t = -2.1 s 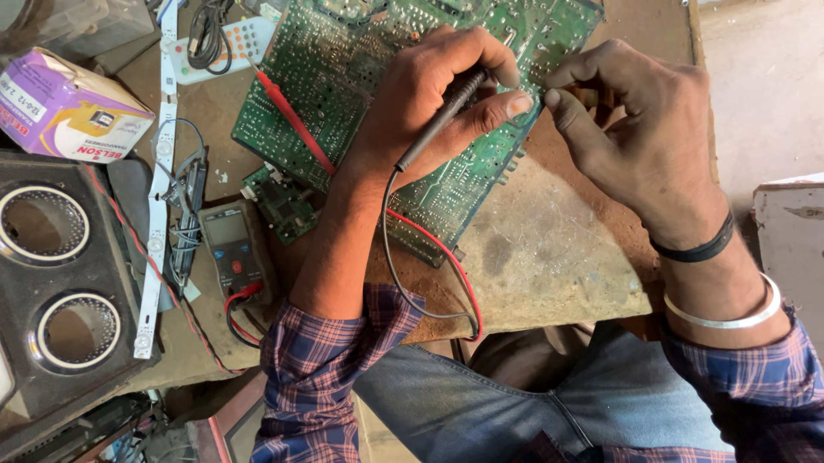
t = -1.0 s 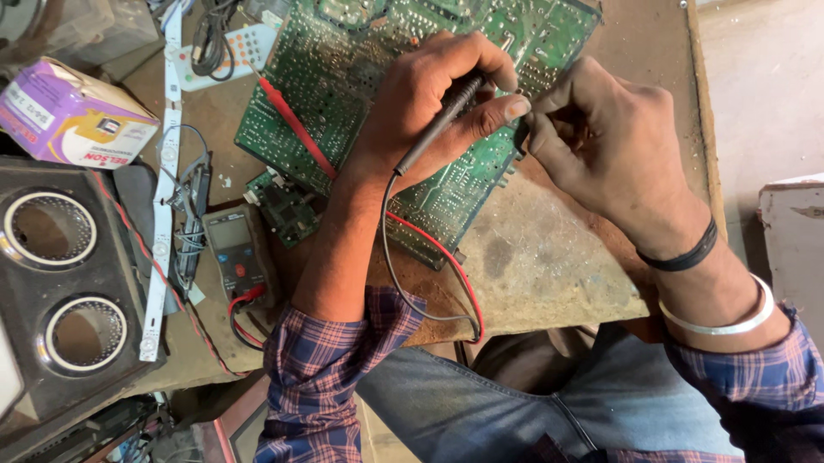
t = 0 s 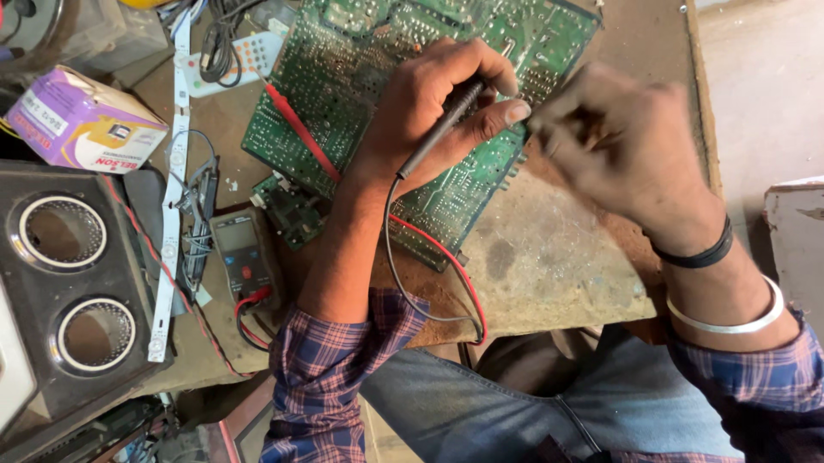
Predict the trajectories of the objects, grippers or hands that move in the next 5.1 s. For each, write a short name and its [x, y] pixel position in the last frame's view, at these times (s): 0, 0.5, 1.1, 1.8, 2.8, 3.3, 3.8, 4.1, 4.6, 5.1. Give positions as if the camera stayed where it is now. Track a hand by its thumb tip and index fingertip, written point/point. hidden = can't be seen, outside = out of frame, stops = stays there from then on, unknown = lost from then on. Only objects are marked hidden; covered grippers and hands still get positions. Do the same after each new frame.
small orange-handled tool: [586, 126] [619, 83] [600, 122] [599, 119] [571, 81] [542, 114] [612, 90] [610, 97] [585, 59] [602, 101]
left hand: [527, 112]/[500, 87] [524, 111]/[499, 89] [525, 112]/[501, 89] [526, 115]/[500, 90] [520, 112]/[495, 89] [526, 142]/[503, 93] [518, 115]/[493, 91] stops
right hand: [549, 116]/[560, 114] [589, 70]/[597, 67] [553, 104]/[566, 110] [553, 104]/[559, 112] [568, 78]/[586, 76] [545, 111]/[550, 107] [579, 58]/[589, 57] [572, 75]/[585, 76] [593, 58]/[590, 46] [564, 78]/[584, 77]

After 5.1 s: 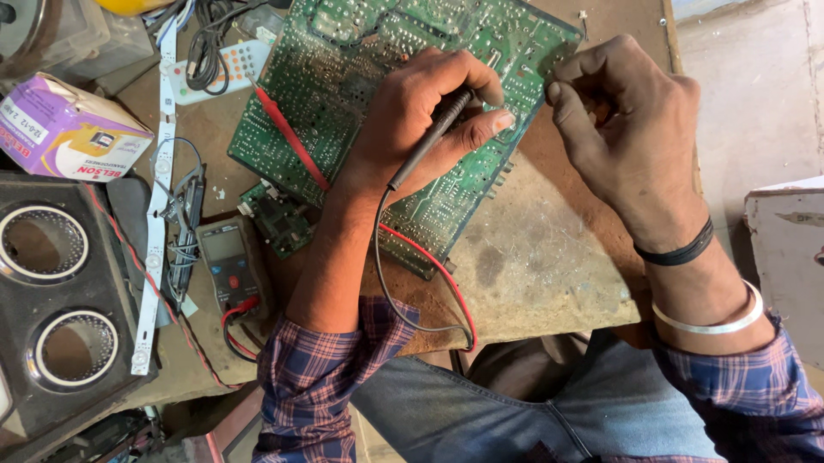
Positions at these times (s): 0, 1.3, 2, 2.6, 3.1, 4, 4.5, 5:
black multimeter probe: [429, 139] [432, 135] [434, 135] [429, 139] [429, 146] [429, 130] [419, 95] [422, 115]
small orange-handled tool: [595, 108] [598, 102] [595, 115] [577, 140] [553, 124] [580, 116] [594, 85] [597, 94]
left hand: [510, 118]/[487, 100] [506, 122]/[484, 101] [510, 119]/[487, 99] [509, 124]/[487, 100] [512, 152]/[492, 107] [498, 107]/[500, 65] [454, 77]/[471, 18] [487, 96]/[498, 66]
right hand: [558, 85]/[577, 84] [559, 86]/[562, 97] [555, 94]/[561, 102] [542, 119]/[543, 125] [525, 127]/[531, 116] [544, 98]/[562, 98] [562, 73]/[582, 63] [557, 91]/[557, 86]

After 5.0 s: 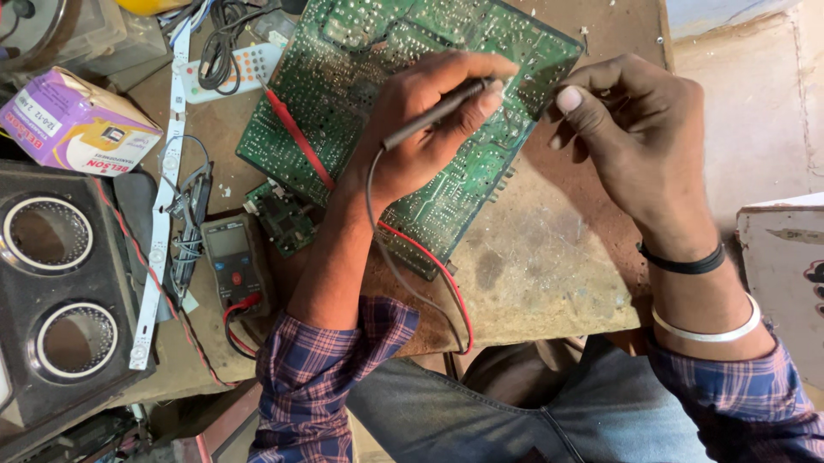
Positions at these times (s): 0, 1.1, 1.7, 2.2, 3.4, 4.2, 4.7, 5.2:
black multimeter probe: [434, 114] [437, 125] [440, 126] [430, 127] [434, 132] [443, 138] stops
small orange-handled tool: [603, 99] [618, 81] [612, 100] hidden hidden [599, 120] [577, 137] [576, 135]
left hand: [498, 97]/[509, 70] [518, 121]/[508, 84] [516, 122]/[509, 88] [508, 118]/[503, 83] [502, 127]/[495, 99] [520, 126]/[516, 96] stops
right hand: [565, 96]/[564, 91] [594, 74]/[598, 60] [574, 88]/[574, 74] [571, 111]/[570, 91] [564, 121]/[589, 109] [574, 102]/[571, 103] [553, 122]/[557, 131] [543, 137]/[556, 137]

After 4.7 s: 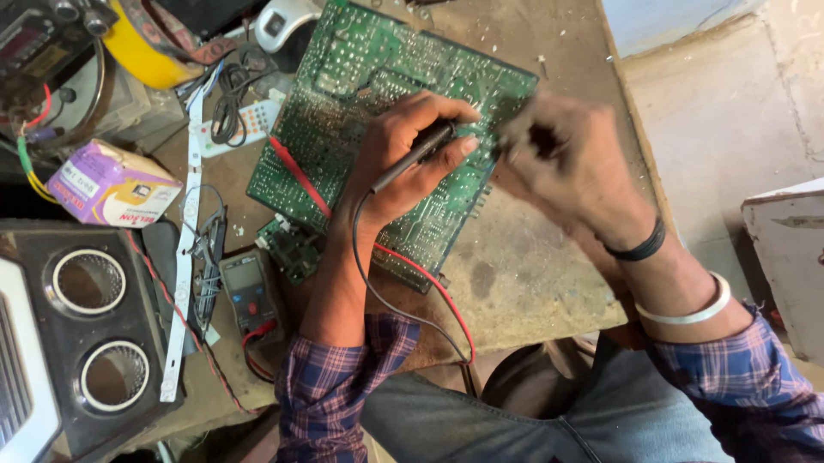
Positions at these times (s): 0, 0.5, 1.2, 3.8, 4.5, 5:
black multimeter probe: [413, 157] [416, 153] [411, 156] hidden [401, 201] [397, 194]
left hand: [482, 137]/[475, 110] [479, 140]/[474, 113] [473, 141]/[468, 114] [452, 132]/[450, 105] [457, 179]/[457, 165] [438, 184]/[445, 154]
right hand: [517, 131]/[522, 138] [509, 145]/[521, 143] [501, 156]/[515, 144] [545, 145]/[536, 123] [486, 176]/[485, 166] [482, 170]/[489, 154]

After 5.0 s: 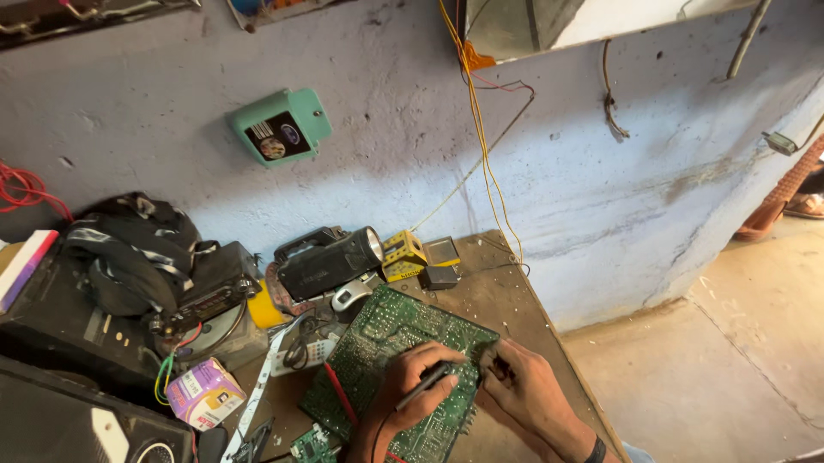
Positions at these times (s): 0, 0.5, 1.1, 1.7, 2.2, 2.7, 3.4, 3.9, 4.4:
black multimeter probe: [424, 386] [422, 387] [427, 372] hidden hidden hidden [404, 326] [438, 340] [428, 342]
right hand: [485, 374]/[490, 363] [486, 375]/[486, 366] [496, 364]/[492, 360] [472, 349]/[477, 345] [473, 347]/[479, 338] [478, 348]/[485, 341] [488, 353]/[495, 342] [508, 308]/[507, 301] [494, 324]/[498, 322]

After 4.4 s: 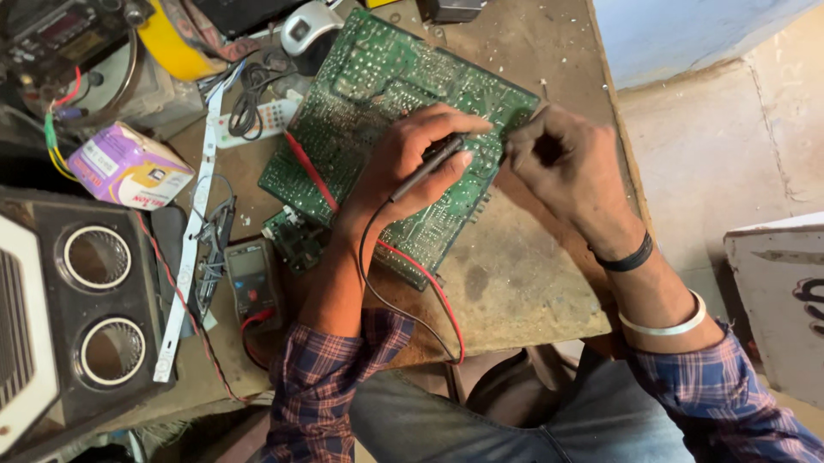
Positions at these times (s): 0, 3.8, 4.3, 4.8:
black multimeter probe: [427, 168] hidden [397, 138] [399, 133]
right hand: [521, 143]/[527, 142] [441, 251]/[430, 249] [444, 245]/[430, 249] [443, 252]/[428, 249]

